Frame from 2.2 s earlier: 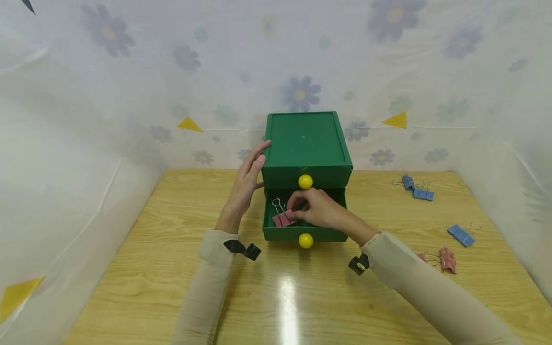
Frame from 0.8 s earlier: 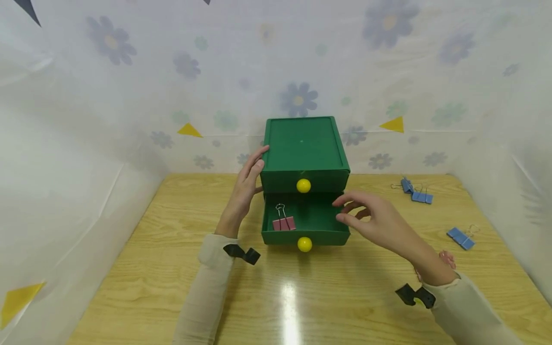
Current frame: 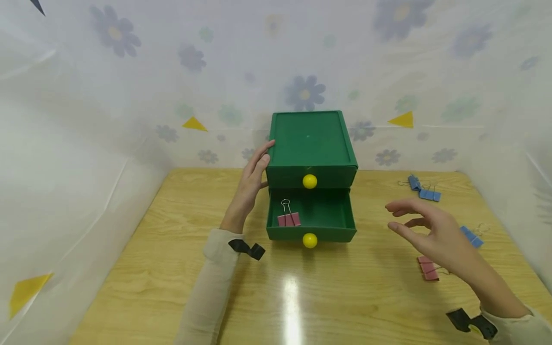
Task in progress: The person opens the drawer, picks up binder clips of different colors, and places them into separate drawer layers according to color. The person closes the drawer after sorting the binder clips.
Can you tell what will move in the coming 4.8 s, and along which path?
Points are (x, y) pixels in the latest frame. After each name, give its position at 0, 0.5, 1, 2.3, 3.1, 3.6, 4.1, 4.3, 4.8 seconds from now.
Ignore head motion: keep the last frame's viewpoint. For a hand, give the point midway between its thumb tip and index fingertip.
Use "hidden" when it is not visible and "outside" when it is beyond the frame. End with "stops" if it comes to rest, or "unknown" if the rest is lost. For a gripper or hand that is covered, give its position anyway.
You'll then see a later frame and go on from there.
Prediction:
pink binder clip: (429, 268) (429, 268) (429, 268) (430, 268) (428, 259) (417, 251) (410, 242) (407, 237) (393, 227)
right hand: (391, 218) (408, 233) (417, 250) (429, 268) (422, 256) (414, 247) (407, 239) (406, 234) (396, 230)

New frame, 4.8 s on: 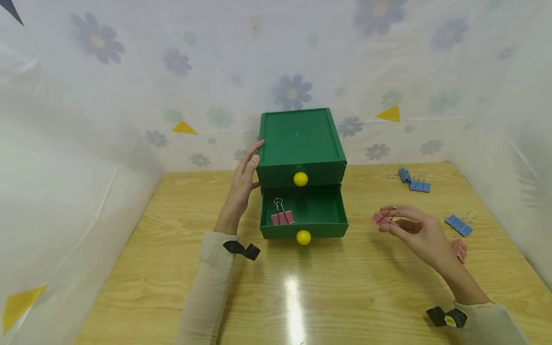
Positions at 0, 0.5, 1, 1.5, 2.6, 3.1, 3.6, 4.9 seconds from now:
pink binder clip: (381, 219) (370, 216) (358, 210) (335, 204) (309, 205) (304, 207) (301, 213) (304, 217)
right hand: (388, 223) (380, 222) (370, 212) (348, 204) (318, 204) (311, 204) (309, 208) (318, 207)

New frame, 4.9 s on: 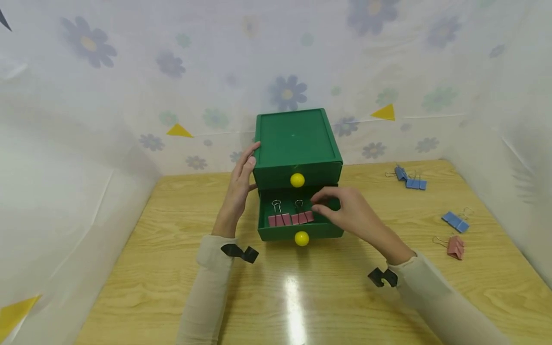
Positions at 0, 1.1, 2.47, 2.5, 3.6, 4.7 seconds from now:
pink binder clip: (455, 247) (455, 247) (455, 247) (455, 247) (452, 245) (447, 238)
right hand: (315, 207) (360, 216) (450, 234) (451, 235) (453, 248) (447, 237)

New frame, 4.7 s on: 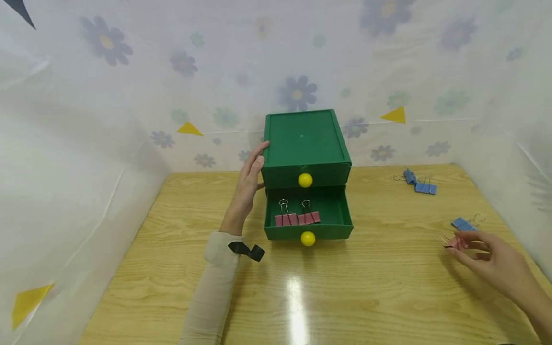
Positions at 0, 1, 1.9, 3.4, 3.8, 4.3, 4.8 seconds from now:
pink binder clip: (456, 243) (429, 233) (401, 220) (358, 205) (344, 204) (331, 205) (325, 204)
right hand: (456, 243) (432, 232) (408, 219) (371, 206) (357, 205) (340, 204) (333, 205)

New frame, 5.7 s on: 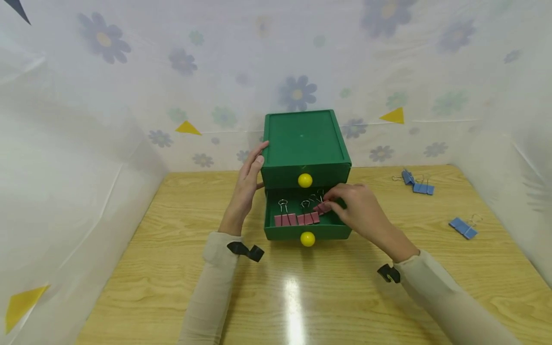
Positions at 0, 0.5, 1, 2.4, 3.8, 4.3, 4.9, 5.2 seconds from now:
green drawer with yellow knob: (308, 227) (308, 227) (308, 227) (307, 228) (306, 204) (305, 197) stops
right hand: (327, 204) (326, 205) (328, 203) (317, 243) (307, 214) (306, 203) stops

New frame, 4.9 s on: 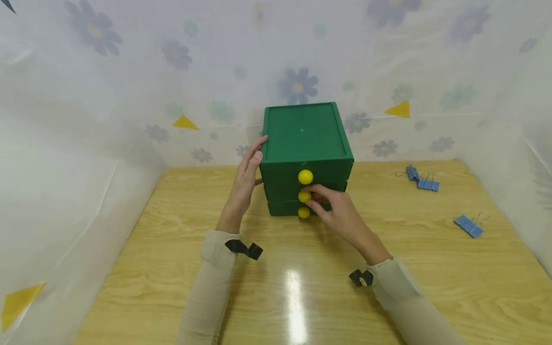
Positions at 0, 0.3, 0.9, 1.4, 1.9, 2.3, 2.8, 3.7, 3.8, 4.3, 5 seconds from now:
green drawer with yellow knob: (304, 209) (304, 209) (304, 209) (304, 210) (305, 218) (305, 228) (305, 240) (307, 245) stops
right hand: (306, 199) (307, 200) (310, 215) (306, 215) (307, 229) (307, 245) (308, 260) (309, 269) (309, 270) (329, 267) (389, 237)

